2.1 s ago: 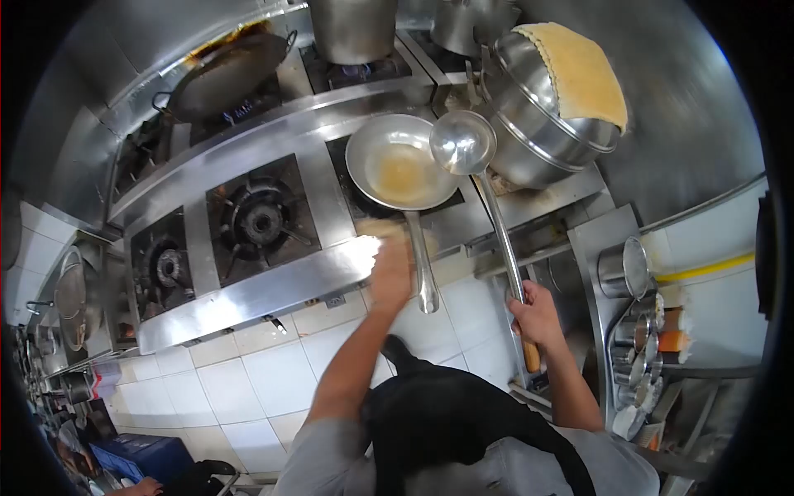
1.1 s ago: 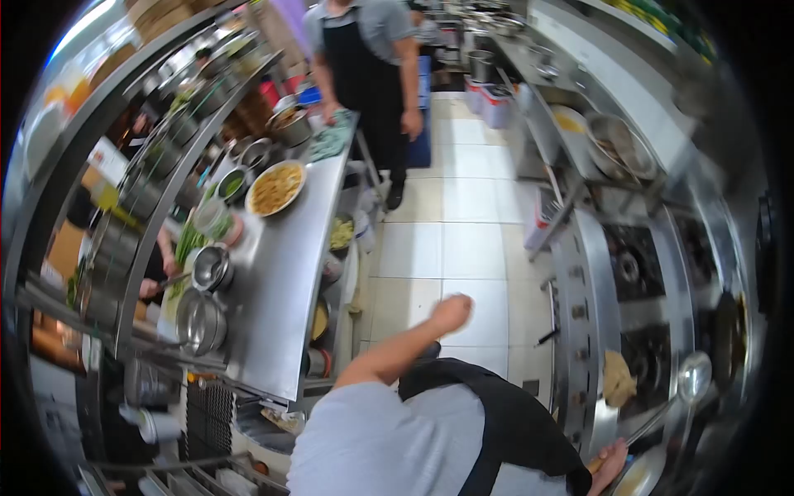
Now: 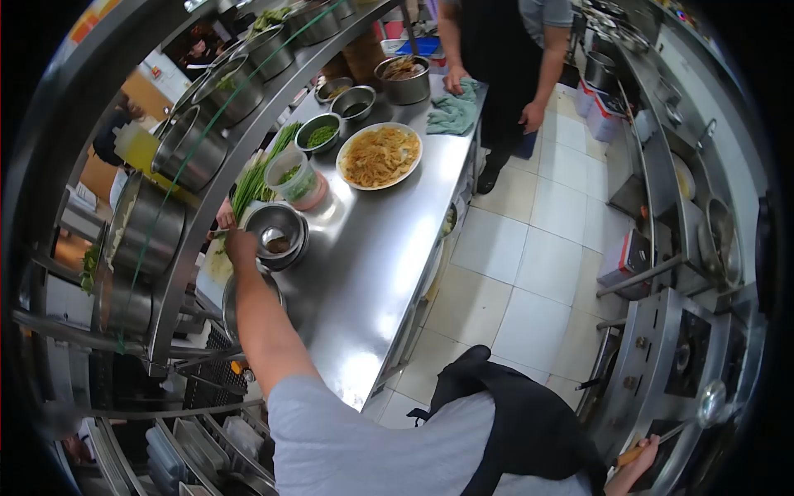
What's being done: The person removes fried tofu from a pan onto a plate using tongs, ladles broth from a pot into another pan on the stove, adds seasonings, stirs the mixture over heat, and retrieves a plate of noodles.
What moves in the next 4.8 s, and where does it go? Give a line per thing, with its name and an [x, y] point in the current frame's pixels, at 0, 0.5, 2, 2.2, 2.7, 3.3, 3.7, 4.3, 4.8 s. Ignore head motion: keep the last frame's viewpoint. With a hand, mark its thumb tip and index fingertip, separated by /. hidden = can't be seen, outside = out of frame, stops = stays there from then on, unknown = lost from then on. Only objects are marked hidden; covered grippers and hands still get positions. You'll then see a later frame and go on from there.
steel ladle with wooden handle: [674, 430] outside outside outside hidden hidden outside outside outside
small steel bowl: [273, 231] [570, 298] hidden hidden outside outside hidden hidden hidden
left hand: [244, 235]/[236, 231] [511, 279]/[514, 262] outside outside outside outside unknown
right hand: [658, 438]/[654, 437] outside outside outside outside outside outside outside outside

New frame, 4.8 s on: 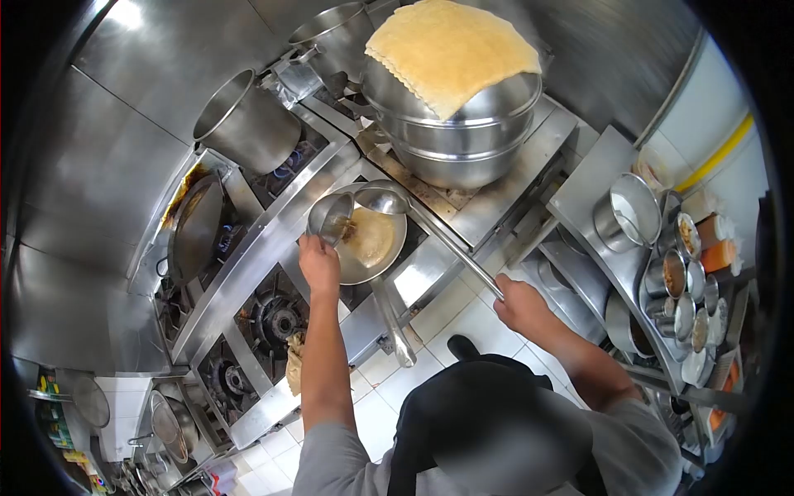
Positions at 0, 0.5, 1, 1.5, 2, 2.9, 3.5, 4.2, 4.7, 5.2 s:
steel ladle with wooden handle: [439, 233] [425, 229] [409, 260] [388, 242] [430, 227] [393, 262] [396, 275] [383, 277] [388, 246] [409, 252]
small steel bowl: [330, 217] [307, 209] [301, 244] [318, 231] [321, 221] [257, 340] [224, 450] hidden hidden hidden
left hand: [324, 244]/[322, 244] [300, 233]/[297, 235] [296, 264]/[295, 271] [306, 243]/[308, 250] [313, 243]/[311, 242] [262, 364]/[264, 365] [236, 460]/[236, 458] [280, 427]/[296, 417] [401, 308]/[413, 315] [397, 313]/[403, 327]
right hand: [499, 300]/[504, 287] [485, 289]/[485, 278] [450, 297]/[455, 298] [450, 295]/[456, 287] [482, 290]/[488, 282] [439, 303]/[445, 294] [431, 304]/[434, 294] [431, 319]/[435, 306] [446, 294]/[451, 286] [476, 289]/[477, 280]

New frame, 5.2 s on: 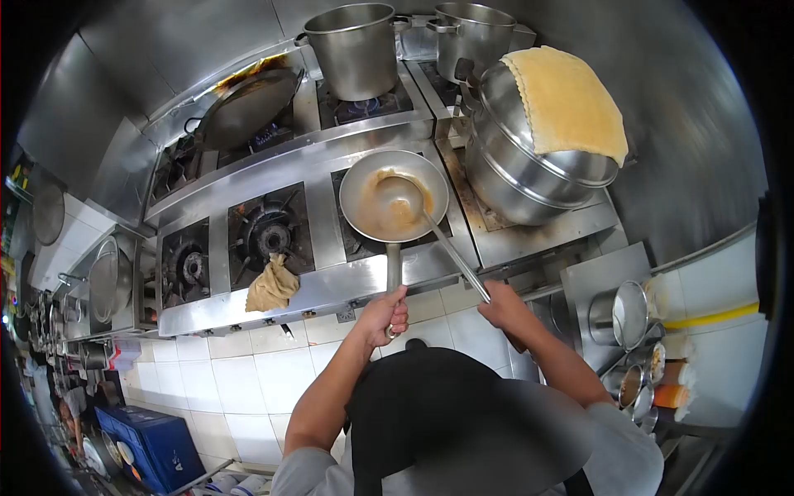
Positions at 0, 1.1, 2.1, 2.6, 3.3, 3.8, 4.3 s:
steel ladle with wooden handle: [442, 238] [418, 235] [438, 258] [430, 251] [420, 241] [383, 239] [394, 246]
crumpled tan cloth: [272, 285] [289, 277] hidden hidden hidden [309, 274] [309, 274]
small metal seasoning spoon: hidden hidden hidden hidden hidden [516, 231] [588, 282]
left hand: [402, 284]/[400, 300] [314, 291]/[310, 277] [404, 292]/[403, 298] unknown
right hand: [481, 301]/[484, 295] [446, 298]/[453, 289] [634, 448]/[638, 446] unknown

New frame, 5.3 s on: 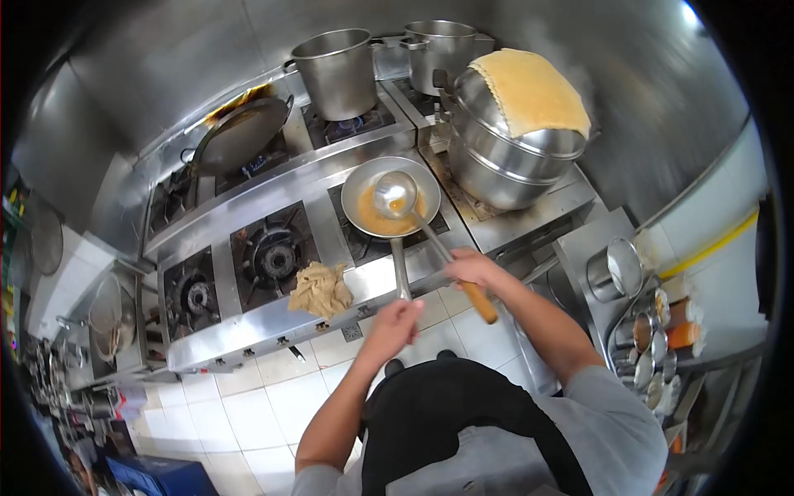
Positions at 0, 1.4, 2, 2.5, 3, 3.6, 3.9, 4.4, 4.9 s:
steel ladle with wooden handle: [431, 234] [442, 223] [444, 224] [440, 219] [442, 234] [449, 216] [453, 215] [454, 200] [420, 206]
left hand: [422, 308]/[423, 319] [360, 308]/[357, 309] [362, 307]/[363, 311] [363, 304]/[362, 309] [363, 306]/[361, 311] [363, 306]/[363, 311] [364, 305]/[363, 310] [387, 370]/[380, 374] outside
right hand: [445, 270]/[446, 269] [479, 255]/[478, 251] [480, 256]/[480, 252] [474, 248]/[476, 243] [476, 267]/[477, 263] [482, 254]/[480, 248] [487, 253]/[485, 248] [477, 225]/[474, 223] [408, 248]/[405, 249]

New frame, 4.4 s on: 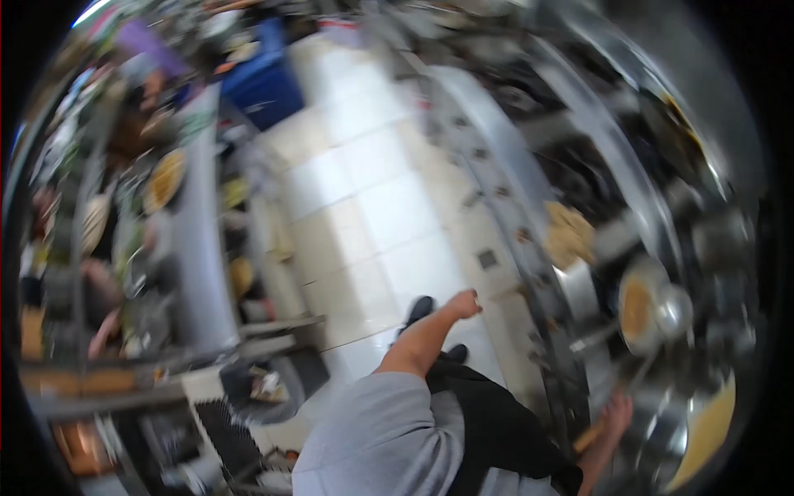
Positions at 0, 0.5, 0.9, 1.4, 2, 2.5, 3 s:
steel ladle with wooden handle: [643, 370] [658, 342] [653, 295] [652, 297] [648, 366] [641, 383] [645, 378]
white plate of noodles: [165, 181] [165, 181] [162, 181] [171, 185] [344, 189] [622, 266] [664, 272]
left hand: [481, 308]/[473, 300] [231, 219]/[236, 221] [176, 188]/[180, 187] [179, 200]/[180, 200] [306, 227]/[317, 220] [581, 244]/[585, 243] [650, 235]/[646, 244]
right hand: [619, 394]/[620, 391] [624, 332]/[619, 327] [564, 256]/[560, 256] [585, 278]/[578, 273] [616, 385]/[616, 386] [605, 407]/[602, 413] [609, 398]/[607, 403]

